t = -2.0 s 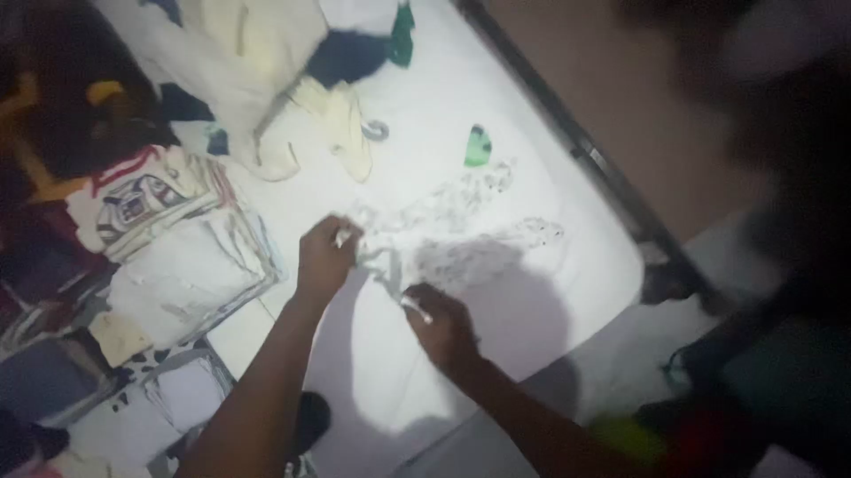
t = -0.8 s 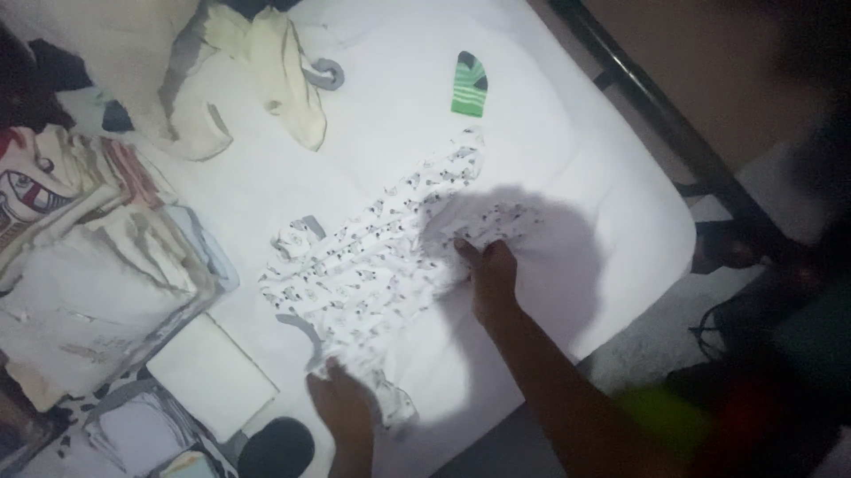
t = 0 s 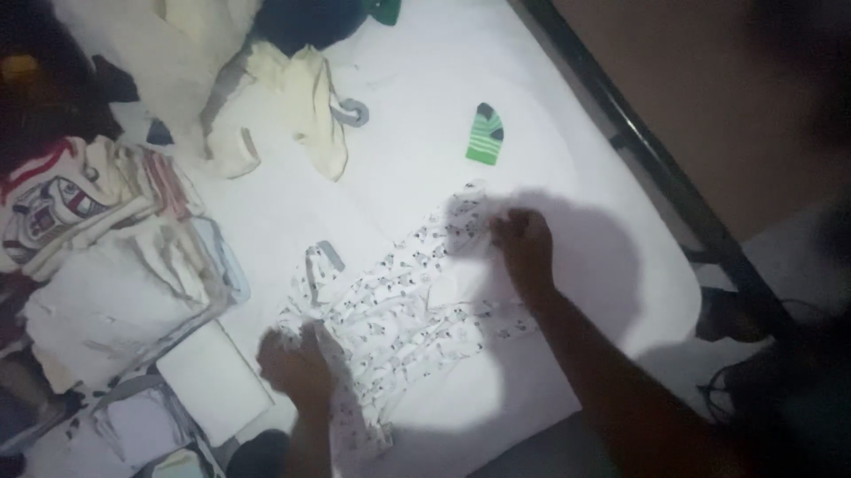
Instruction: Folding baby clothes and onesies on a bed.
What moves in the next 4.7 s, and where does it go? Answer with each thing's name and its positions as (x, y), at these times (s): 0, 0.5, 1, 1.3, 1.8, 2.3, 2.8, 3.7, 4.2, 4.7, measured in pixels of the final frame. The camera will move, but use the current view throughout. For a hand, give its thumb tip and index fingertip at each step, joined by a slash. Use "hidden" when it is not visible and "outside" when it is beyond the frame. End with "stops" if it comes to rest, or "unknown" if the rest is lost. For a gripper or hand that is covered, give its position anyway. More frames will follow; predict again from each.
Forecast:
white patterned onesie with gray collar: (386, 312) (362, 304) (365, 315) (349, 327) (323, 345) (363, 312) (392, 304) (386, 301) (376, 306) (372, 304)
left hand: (310, 328)/(280, 335) (247, 260)/(235, 268) (278, 294)/(270, 299) (278, 287)/(257, 299) (272, 301)/(263, 282) (257, 297)/(263, 280) (275, 294)/(267, 287) (325, 314)/(290, 277) (316, 398)/(326, 369) (318, 382)/(327, 367)
right hand: (494, 221)/(506, 221) (473, 179)/(473, 180) (268, 279)/(279, 246) (239, 252)/(231, 244) (234, 284)/(226, 281) (321, 367)/(304, 361) (308, 289)/(298, 268) (313, 292)/(307, 276) (352, 424)/(344, 412) (306, 460)/(300, 447)

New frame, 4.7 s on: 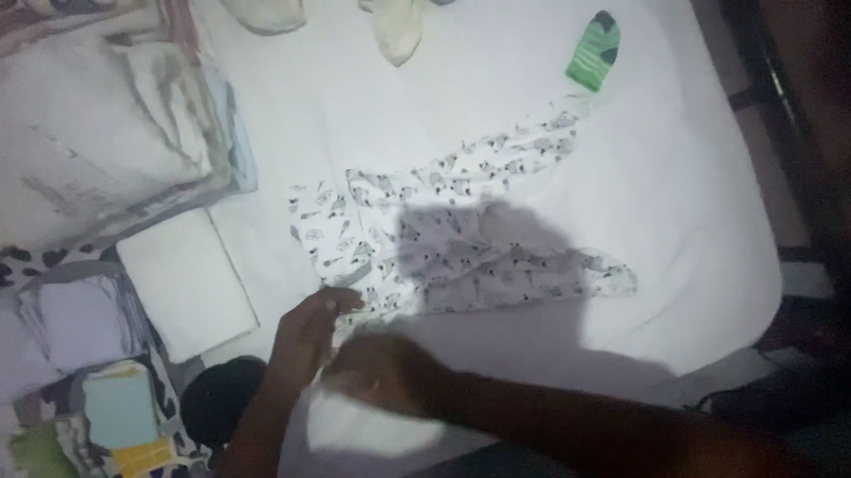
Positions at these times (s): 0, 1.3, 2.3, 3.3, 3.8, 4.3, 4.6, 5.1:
white patterned onesie with gray collar: (425, 242) (461, 231) (476, 237) (464, 247) (471, 228) (438, 242) (424, 252) (436, 232)
left hand: (348, 318)/(360, 303) (390, 238)/(364, 201) (599, 298)/(593, 290) (489, 336)/(490, 321) (401, 263)/(389, 265) (343, 231)/(313, 230) (325, 257)/(297, 260) (474, 292)/(446, 261)
right hand: (339, 397)/(331, 383) (376, 219)/(370, 202) (588, 96)/(586, 104) (457, 161)/(463, 159) (406, 216)/(401, 217) (379, 323)/(362, 277) (379, 347)/(348, 311) (581, 274)/(615, 232)

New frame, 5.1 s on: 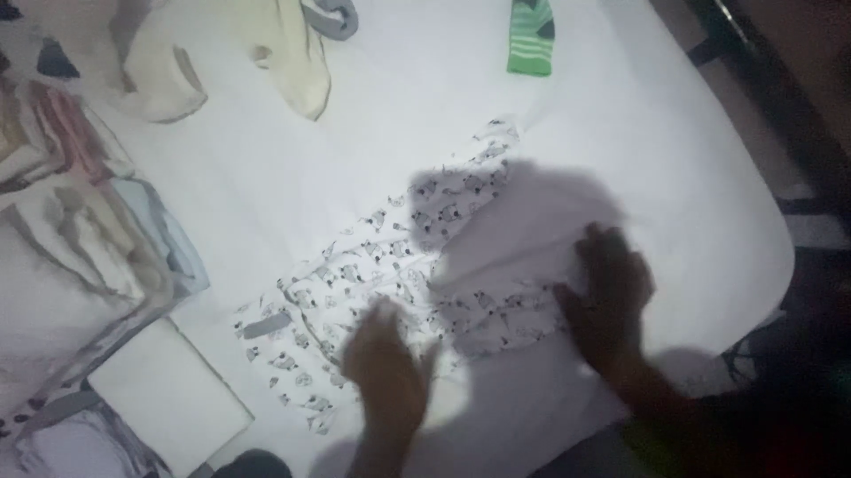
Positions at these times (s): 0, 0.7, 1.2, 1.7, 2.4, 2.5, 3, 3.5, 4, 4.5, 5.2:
white patterned onesie with gray collar: (386, 285) (390, 310) (368, 298) (369, 301) (372, 278) (358, 278) (343, 299) (380, 285) (327, 321) (349, 313) (378, 302)
left hand: (440, 344)/(402, 317) (514, 392)/(497, 375) (356, 370)/(358, 354) (315, 354)/(312, 349) (422, 302)/(407, 288) (423, 306)/(403, 291) (445, 288)/(404, 233) (235, 261)/(315, 248) (323, 279)/(327, 244) (322, 262)/(303, 248) (350, 246)/(344, 226)
right hand: (554, 293)/(579, 242) (563, 311)/(580, 302) (387, 412)/(384, 368) (437, 382)/(424, 368) (475, 394)/(471, 370) (481, 366)/(481, 342) (453, 166)/(458, 168) (317, 308)/(315, 268) (359, 310)/(341, 288) (407, 291)/(387, 267) (396, 282)/(385, 249)

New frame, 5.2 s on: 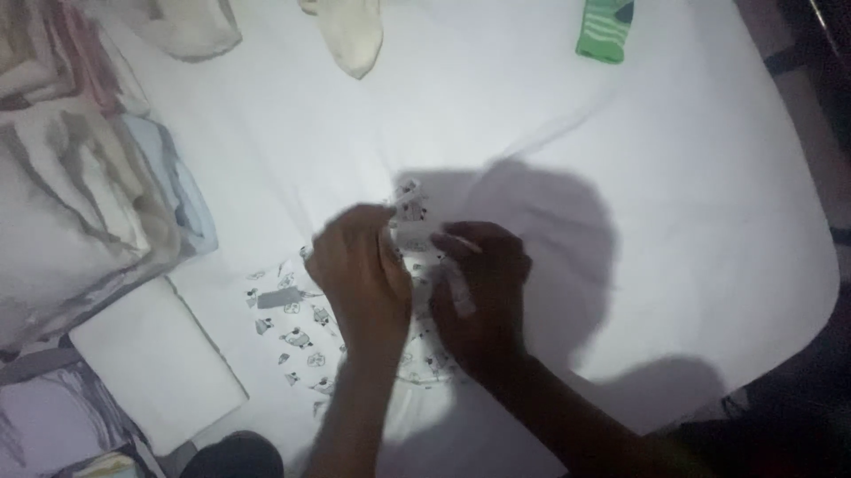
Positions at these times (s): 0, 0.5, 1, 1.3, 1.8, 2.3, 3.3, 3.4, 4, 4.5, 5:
white patterned onesie with gray collar: (415, 295) (361, 289) (341, 314) (278, 361) (234, 376) (246, 346) outside outside (374, 345) (390, 341) (383, 338)
left hand: (389, 232)/(385, 209) (468, 335)/(435, 299) (450, 373)/(436, 350) (290, 428)/(294, 415) (247, 450)/(233, 444) (318, 373)/(236, 363) outside outside (283, 371)/(299, 341) (353, 339)/(330, 351) (326, 356)/(310, 358)
right hand: (437, 276)/(431, 240) (420, 222)/(435, 174) (388, 229)/(417, 212) (213, 273)/(223, 236) (173, 315)/(149, 298) (237, 340)/(204, 265) outside (355, 444)/(372, 361) (432, 317)/(434, 282) (436, 339)/(443, 308) (429, 300)/(445, 268)

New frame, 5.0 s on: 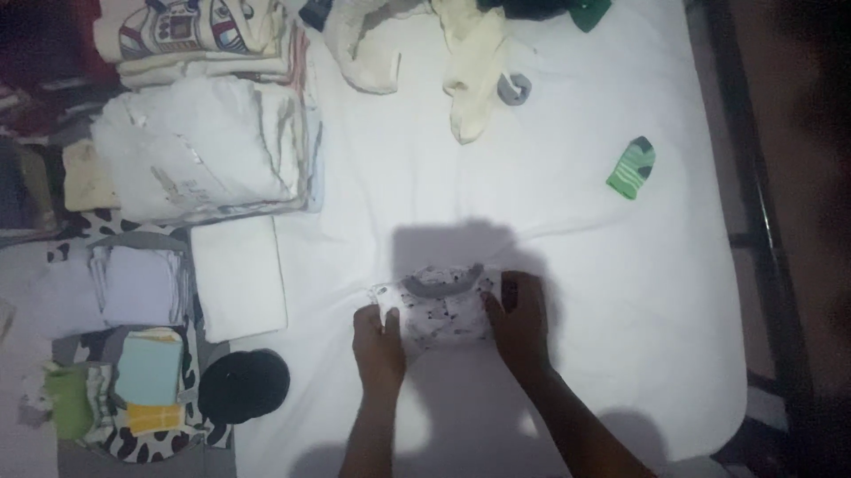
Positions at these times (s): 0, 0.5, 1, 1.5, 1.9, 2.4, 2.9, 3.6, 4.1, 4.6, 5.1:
white patterned onesie with gray collar: (441, 312) (449, 314) (448, 312) (447, 313) (445, 309) (450, 309) (443, 307) (450, 312) (405, 322) (254, 247) (166, 66)
left hand: (394, 312)/(378, 313) (398, 298)/(381, 299) (398, 302)/(370, 300) (394, 314)/(378, 317) (379, 315)/(381, 318) (383, 319)/(386, 323) (370, 322)/(368, 321) (395, 296)/(359, 305) (345, 325)/(328, 312) (113, 240)/(123, 249) outside/(24, 23)
right hand: (487, 293)/(503, 278) (476, 298)/(491, 278) (491, 290)/(504, 286) (493, 297)/(511, 300) (515, 298)/(519, 297) (507, 328)/(515, 312) (518, 320)/(524, 308) (493, 289)/(532, 276) (439, 293)/(454, 286) (247, 202)/(281, 199) outside/(171, 2)

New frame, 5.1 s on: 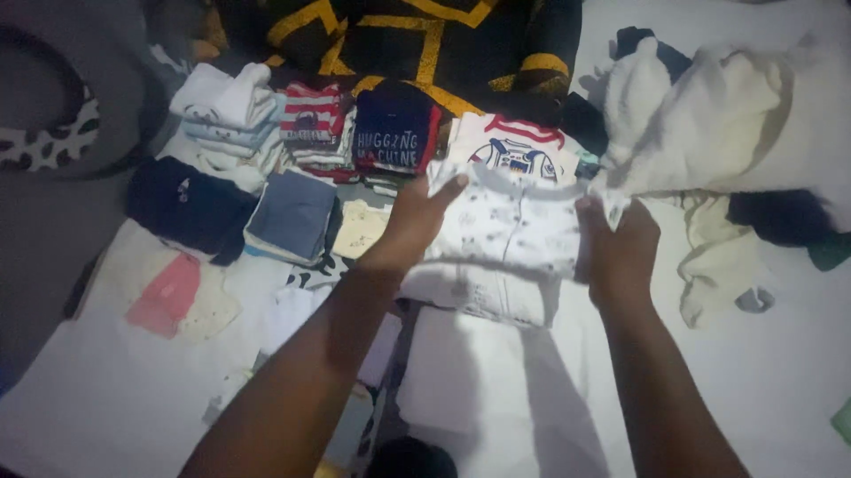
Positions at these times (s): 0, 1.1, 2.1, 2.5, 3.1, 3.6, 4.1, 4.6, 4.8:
white patterned onesie with gray collar: (512, 223) (519, 150) (554, 170) (509, 160) (509, 160) (509, 160) (509, 160) hidden hidden
pale yellow baby garment: (711, 259) (711, 259) (711, 259) (711, 259) (712, 249) (677, 236) (693, 269) stops
small white baby hat with gray trim: (754, 299) (754, 299) (754, 299) (765, 311) (766, 305) (720, 283) (685, 421) (702, 477) (699, 468)
left hand: (465, 180)/(452, 179) (495, 130)/(500, 102) (549, 175)/(558, 136) (707, 374)/(708, 355) (747, 336)/(719, 305) (647, 268)/(644, 273) (727, 437)/(707, 426) outside outside
right hand: (583, 200)/(593, 213) (540, 146)/(567, 114) (583, 201)/(611, 169) (732, 324)/(744, 308) (760, 385)/(752, 377) (780, 312)/(796, 306) (787, 476)/(796, 475) outside outside

